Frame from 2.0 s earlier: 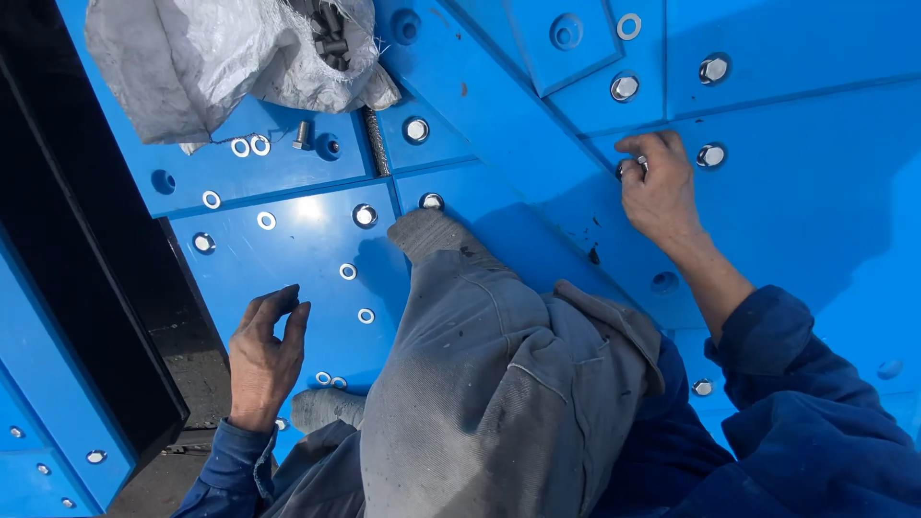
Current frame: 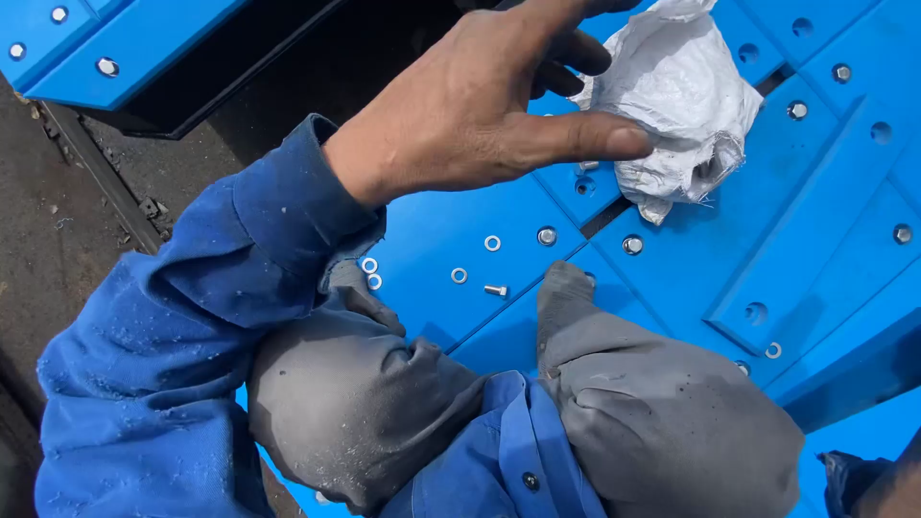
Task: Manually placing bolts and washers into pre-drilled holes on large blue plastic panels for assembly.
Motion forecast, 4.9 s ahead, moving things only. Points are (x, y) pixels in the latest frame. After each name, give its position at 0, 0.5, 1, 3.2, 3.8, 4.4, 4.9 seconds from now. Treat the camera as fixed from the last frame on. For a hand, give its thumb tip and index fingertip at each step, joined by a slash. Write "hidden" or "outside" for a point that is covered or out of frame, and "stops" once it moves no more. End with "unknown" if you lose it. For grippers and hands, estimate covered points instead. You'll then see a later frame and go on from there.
long blue plastic edge panel: hidden hidden (220, 139) (308, 167) (328, 158) (327, 161) (334, 151)
silver flat washer: (499, 167) (499, 167) (499, 167) (499, 167) (502, 164) (496, 173) (457, 114)

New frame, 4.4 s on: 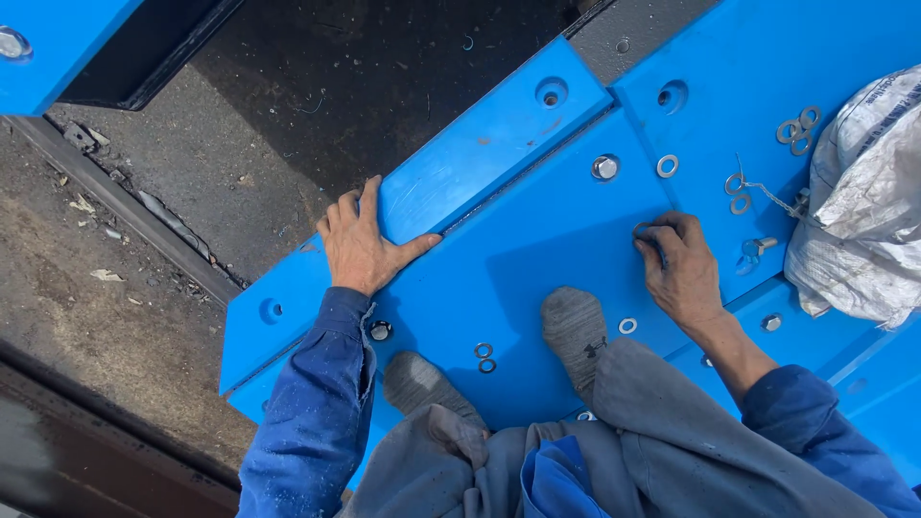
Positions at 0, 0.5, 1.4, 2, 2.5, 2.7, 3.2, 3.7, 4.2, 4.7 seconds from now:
silver flat washer: (640, 233) (612, 156) hidden hidden hidden hidden hidden hidden hidden hidden
silver hex bolt: (764, 245) (764, 245) (764, 245) (769, 236) (619, 119) (554, 99) (548, 104) (552, 102) stops
right hand: (636, 245)/(645, 235) (608, 158)/(612, 138) (622, 187)/(620, 168) (771, 257)/(795, 244) (638, 135)/(638, 117) (575, 94)/(562, 78) (570, 97)/(544, 87) (562, 94)/(549, 81) (561, 100)/(547, 81) (562, 101)/(554, 82)

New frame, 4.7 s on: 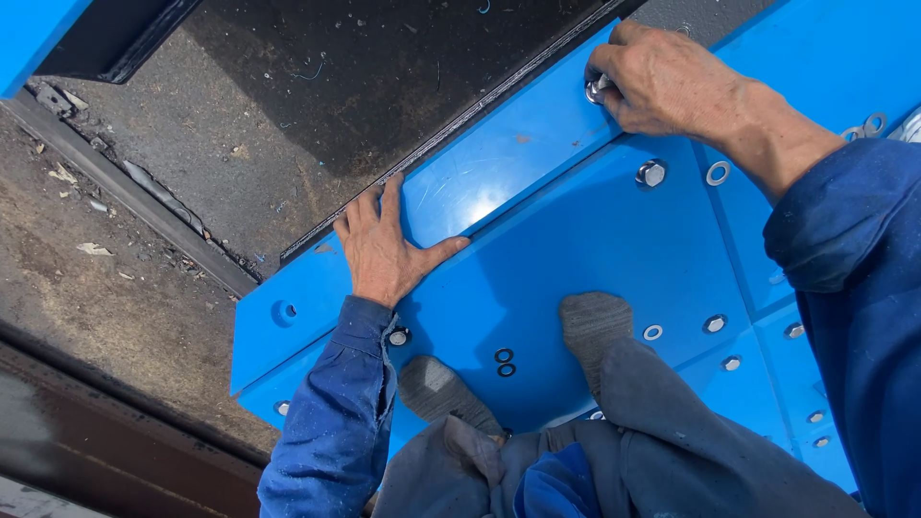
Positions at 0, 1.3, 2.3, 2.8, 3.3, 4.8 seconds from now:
long blue plastic edge panel: (432, 196) (431, 201) (427, 204) (413, 209) (439, 188) (403, 237)
left hand: (466, 247)/(397, 179) (463, 244)/(398, 179) (457, 238)/(381, 172) (402, 227)/(355, 190) (248, 294)/(234, 282) (234, 340)/(212, 338)
right hand: (611, 89)/(603, 67) (599, 105)/(608, 70) unknown

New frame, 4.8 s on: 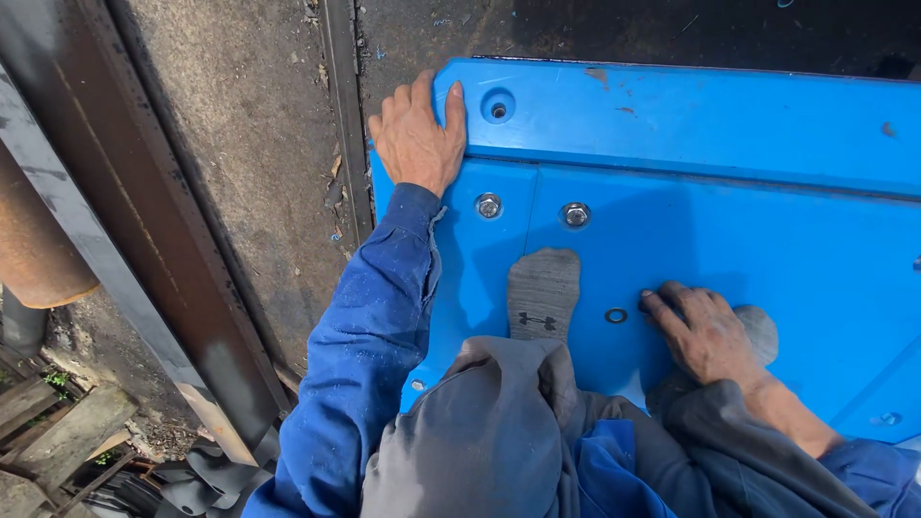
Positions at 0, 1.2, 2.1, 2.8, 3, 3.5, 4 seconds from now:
long blue plastic edge panel: (727, 122) (701, 127) (711, 120) (688, 97) (680, 101) (689, 126) (699, 130)
dark flat washer: (646, 301) (620, 124) (490, 106) stops
silver hex bolt: hidden hidden hidden hidden hidden outside (850, 333)
left hand: (457, 87)/(425, 68) (453, 79)/(424, 75) (460, 75)/(431, 78) (465, 71)/(429, 89) (461, 76)/(428, 91) (451, 80)/(424, 84) (449, 86)/(419, 92)
right hand: (667, 323)/(644, 296) (626, 127)/(621, 113) unknown

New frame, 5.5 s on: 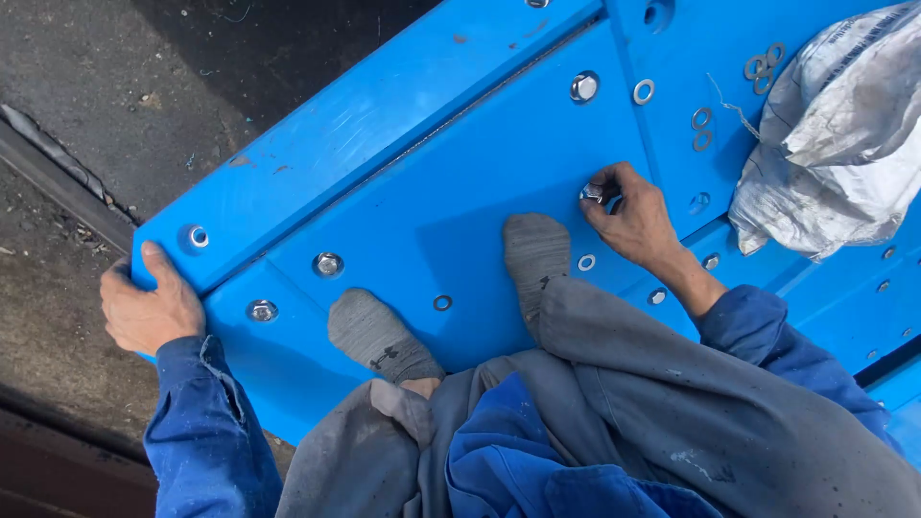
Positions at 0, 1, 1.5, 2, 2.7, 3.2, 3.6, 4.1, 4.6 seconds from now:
long blue plastic edge panel: (367, 122) (311, 146) (287, 159) (285, 160) (285, 157) (318, 135) (340, 125) (346, 133) (345, 120)
silver hex bolt: (591, 193) (140, 260) (174, 255) (184, 249) (175, 249) hidden hidden hidden hidden
left hand: (151, 244)/(129, 265) (127, 263)/(119, 277) (115, 263)/(119, 274) (109, 268)/(116, 271) (108, 268)/(114, 271) (110, 269)/(118, 269) (119, 267)/(124, 267) (123, 265)/(121, 261) (125, 263)/(120, 258)
right hand: (587, 204)/(597, 181) (159, 258)/(137, 239) (183, 252)/(169, 249) (185, 254)/(188, 232) (179, 258)/(173, 236) (177, 256)/(165, 253) (181, 258)/(175, 251) (191, 257)/(183, 248) (198, 264)/(196, 258)

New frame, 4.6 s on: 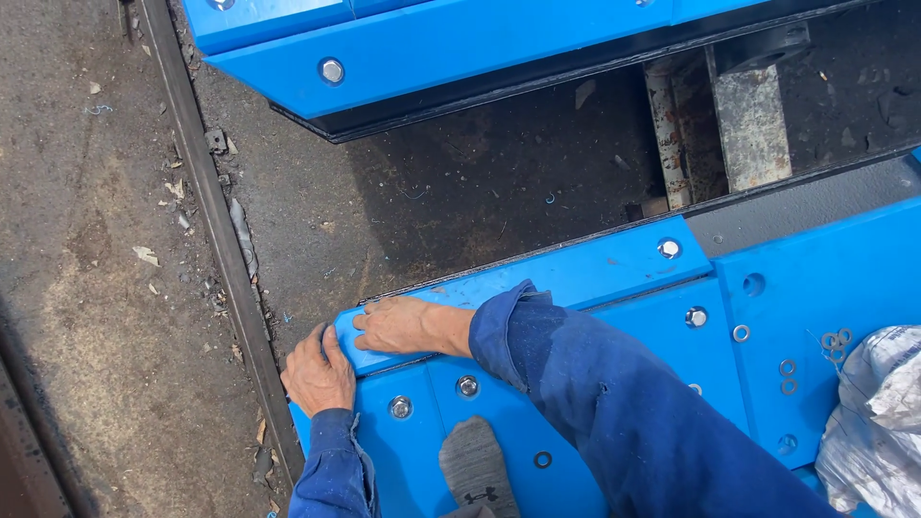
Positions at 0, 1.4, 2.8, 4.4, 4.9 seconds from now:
left hand: (330, 332)/(320, 328) (315, 341)/(307, 362) (301, 339)/(306, 356) (312, 335)/(294, 343) (611, 448)/(630, 403)
right hand: (376, 350)/(373, 346) (377, 339)/(376, 327) (370, 336)/(370, 319) outside (686, 500)/(727, 496)

